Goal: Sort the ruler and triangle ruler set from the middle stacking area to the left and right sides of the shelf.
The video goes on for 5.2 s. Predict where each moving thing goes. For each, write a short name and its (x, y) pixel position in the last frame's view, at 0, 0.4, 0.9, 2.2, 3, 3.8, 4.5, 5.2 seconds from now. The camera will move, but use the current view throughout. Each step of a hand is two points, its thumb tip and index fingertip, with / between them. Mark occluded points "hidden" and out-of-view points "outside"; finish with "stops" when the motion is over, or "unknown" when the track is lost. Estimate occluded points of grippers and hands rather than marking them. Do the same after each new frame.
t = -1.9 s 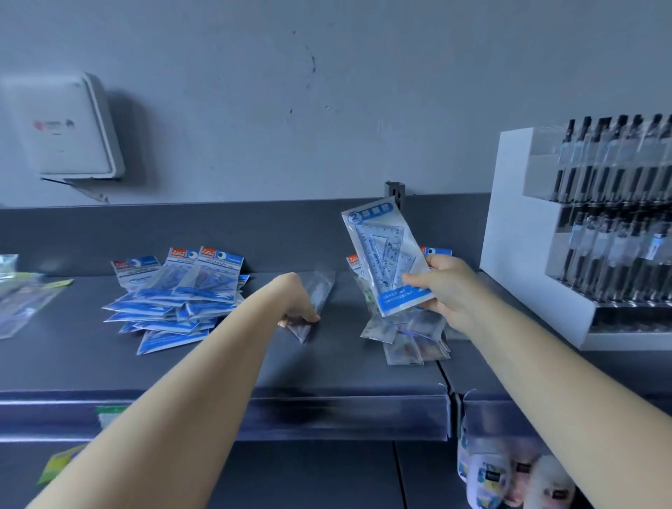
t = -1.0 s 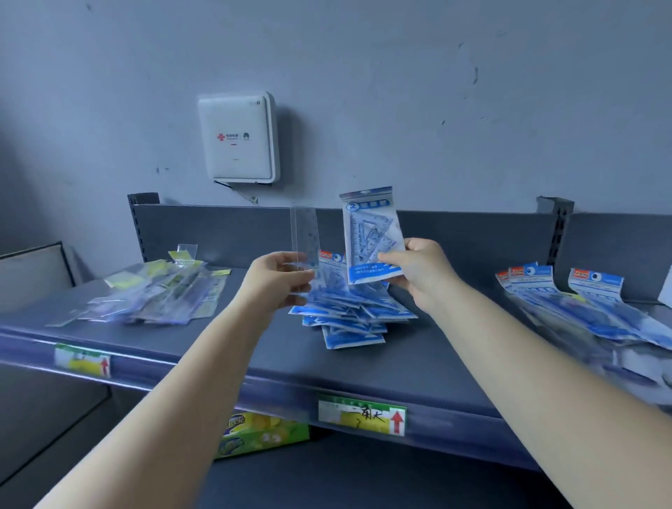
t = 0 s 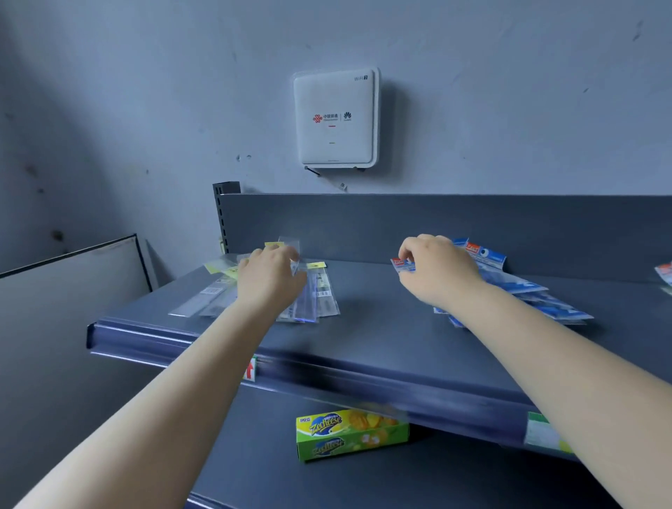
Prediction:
blue triangle ruler pack: outside outside outside outside outside (486, 267) (458, 272) (458, 272)
clear straight ruler: hidden hidden hidden outside (618, 268) (339, 251) hidden hidden
left hand: (299, 267)/(295, 252) (488, 262)/(480, 247) outside outside (611, 272)/(603, 254) (328, 264)/(327, 249) (342, 262)/(334, 246) outside
right hand: (406, 262)/(400, 254) (539, 259)/(539, 251) outside outside outside (481, 263)/(490, 232) (453, 260)/(451, 243) outside

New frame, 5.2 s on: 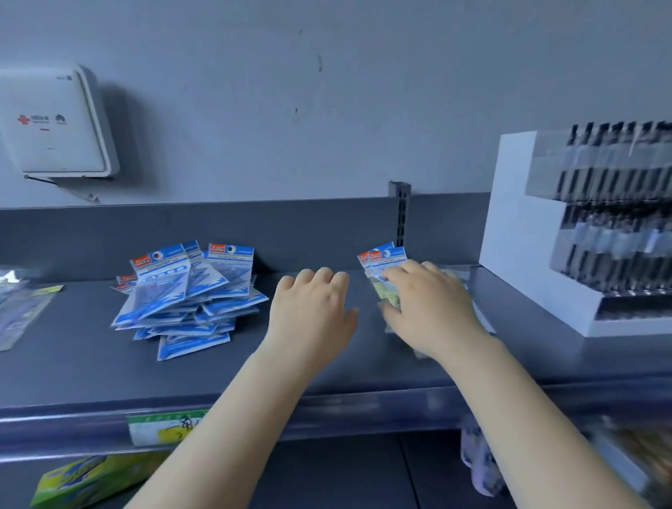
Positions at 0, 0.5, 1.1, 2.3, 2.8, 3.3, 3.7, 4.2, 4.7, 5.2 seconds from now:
blue triangle ruler pack: (386, 268) (403, 273) (422, 266) (221, 231) (184, 272) (196, 270) stops
yellow-label clear ruler: hidden (406, 300) (403, 313) (109, 249) outside outside outside hidden hidden hidden
blue triangle ruler pack: hidden hidden (384, 278) (384, 278) (384, 278) (384, 278) (384, 278) (403, 287) (417, 283) (438, 275)
yellow-label clear ruler: hidden hidden hidden hidden hidden hidden hidden (394, 303) (388, 303) (370, 247)
left hand: (350, 321)/(331, 309) (413, 298)/(393, 292) (399, 313)/(385, 319) (94, 295)/(78, 274) outside (24, 305)/(23, 279) (272, 294)/(265, 269) (403, 308)/(383, 309) (383, 306)/(372, 312) (340, 280)/(352, 275)
right hand: (376, 293)/(381, 270) (411, 290)/(437, 286) (457, 266)/(458, 265) (218, 250)/(236, 242) (165, 264)/(169, 247) (178, 275)/(184, 261) (292, 283)/(298, 271) (419, 292)/(422, 272) (419, 300)/(435, 289) (439, 284)/(462, 280)

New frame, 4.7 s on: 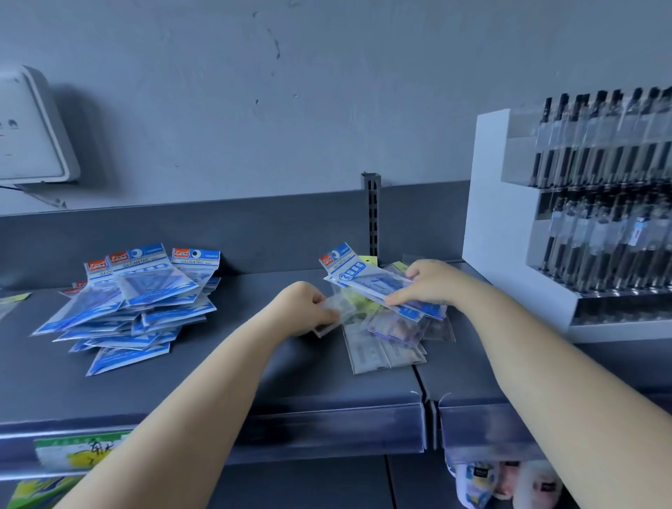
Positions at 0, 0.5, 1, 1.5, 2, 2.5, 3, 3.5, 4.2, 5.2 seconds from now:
blue triangle ruler pack: (383, 283) (407, 274) (364, 291) (391, 292) stops
blue triangle ruler pack: hidden (357, 254) (336, 295) (348, 294) stops
yellow-label clear ruler: (346, 306) (322, 247) (279, 218) outside outside hidden hidden hidden hidden hidden
yellow-label clear ruler: (363, 338) (363, 338) (363, 338) (363, 338) (363, 338) (363, 338) (363, 338) (323, 315) (285, 319) outside
clear straight ruler: hidden hidden hidden hidden hidden (436, 291) (436, 291) (435, 295) (425, 248) outside
left hand: (339, 310)/(330, 316) (291, 283)/(302, 278) (253, 269)/(251, 262) outside outside (239, 290)/(238, 275) (389, 348)/(369, 331) (331, 329)/(290, 322) (273, 317)/(279, 321) outside
right hand: (382, 302)/(405, 289) (407, 283)/(432, 279) (328, 284)/(339, 266) (124, 309)/(136, 295) (51, 299)/(65, 288) (269, 292)/(281, 279) (401, 311)/(453, 302) (424, 317)/(457, 317) (434, 296)/(441, 292) outside

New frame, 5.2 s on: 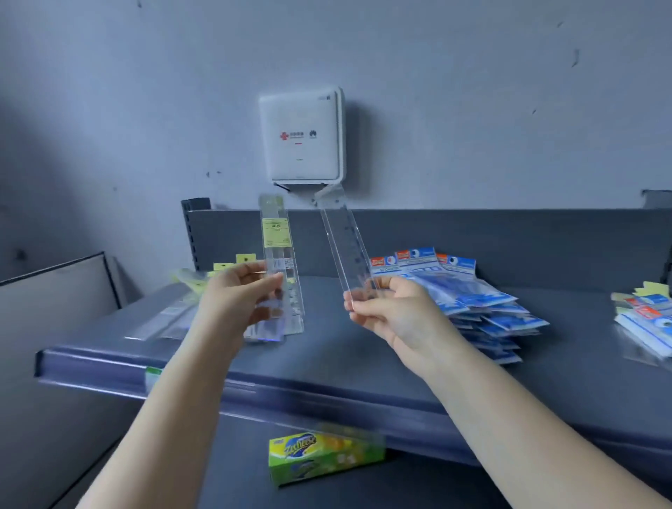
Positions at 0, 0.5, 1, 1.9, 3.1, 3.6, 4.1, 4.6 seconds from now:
yellow-label clear ruler: (279, 257) (244, 300) (244, 300) hidden hidden hidden hidden hidden
clear straight ruler: (346, 250) (270, 301) (270, 301) hidden hidden hidden hidden hidden
yellow-label clear ruler: (634, 344) (634, 344) (634, 344) (627, 340) outside (518, 229) (227, 258) (192, 287)
purple translucent ruler: hidden hidden hidden outside outside (572, 245) (315, 263) (268, 303)
left hand: (282, 275)/(277, 268) (205, 279)/(195, 265) (369, 294)/(360, 271) (645, 349)/(598, 346) (663, 317)/(670, 305) (488, 302)/(495, 307) (234, 297)/(227, 301) (217, 295)/(209, 289)
right hand: (351, 309)/(358, 288) (269, 300)/(296, 262) (414, 296)/(409, 274) outside outside (594, 328)/(602, 314) (312, 320)/(314, 309) (270, 298)/(279, 274)

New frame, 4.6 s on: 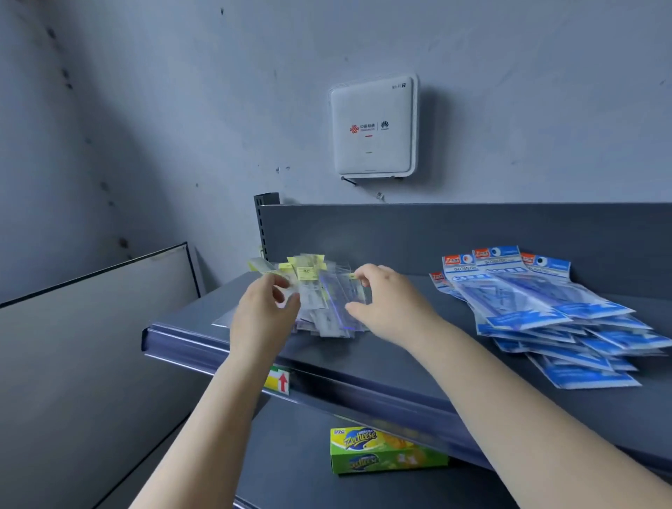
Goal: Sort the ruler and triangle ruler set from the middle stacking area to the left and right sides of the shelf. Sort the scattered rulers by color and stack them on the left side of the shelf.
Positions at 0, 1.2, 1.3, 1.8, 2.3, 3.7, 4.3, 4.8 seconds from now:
blue triangle ruler pack: outside outside outside outside outside (544, 272) (604, 275) (610, 275)
blue triangle ruler pack: outside outside outside outside outside (489, 308) (544, 332) (526, 332)
yellow-label clear ruler: (275, 281) hidden hidden hidden hidden (318, 279) (318, 279) hidden
purple translucent ruler: (341, 299) hidden hidden hidden hidden (357, 297) (357, 297) hidden
left hand: (294, 289)/(286, 283) outside outside outside outside (483, 248)/(482, 257) (551, 279)/(545, 275) outside
right hand: (346, 295)/(354, 271) outside outside outside outside (560, 278)/(559, 267) (607, 310)/(597, 301) outside

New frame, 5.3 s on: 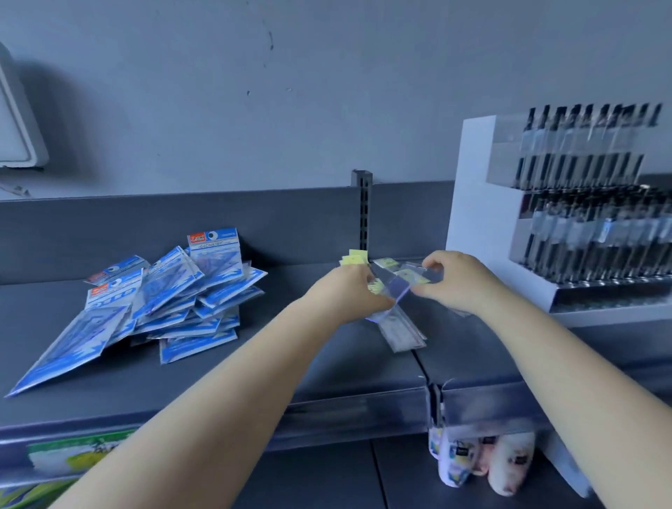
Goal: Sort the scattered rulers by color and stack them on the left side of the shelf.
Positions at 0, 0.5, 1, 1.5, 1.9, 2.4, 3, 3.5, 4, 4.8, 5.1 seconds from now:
purple translucent ruler: (392, 294) (399, 287) (338, 248) (102, 271) outside outside outside outside hidden hidden hidden
yellow-label clear ruler: (416, 278) (426, 280) (417, 258) (207, 248) outside outside outside outside outside hidden hidden
bunch of yellow-label rulers: (391, 320) (391, 320) (391, 320) (391, 320) (391, 320) (391, 320) (391, 320) (391, 320) (391, 320) (392, 286) (367, 254)
left hand: (398, 296)/(376, 292) (373, 303)/(363, 301) (307, 291)/(322, 279) (109, 329)/(91, 320) outside outside outside (139, 296)/(144, 278) (353, 310)/(345, 293) (352, 295)/(349, 289) (367, 276)/(370, 278)
right hand: (410, 288)/(420, 271) (448, 296)/(455, 291) (435, 272)/(438, 275) (206, 297)/(182, 282) outside outside outside (176, 292)/(182, 277) (375, 306)/(384, 291) (399, 306)/(411, 297) (369, 277)/(367, 270)

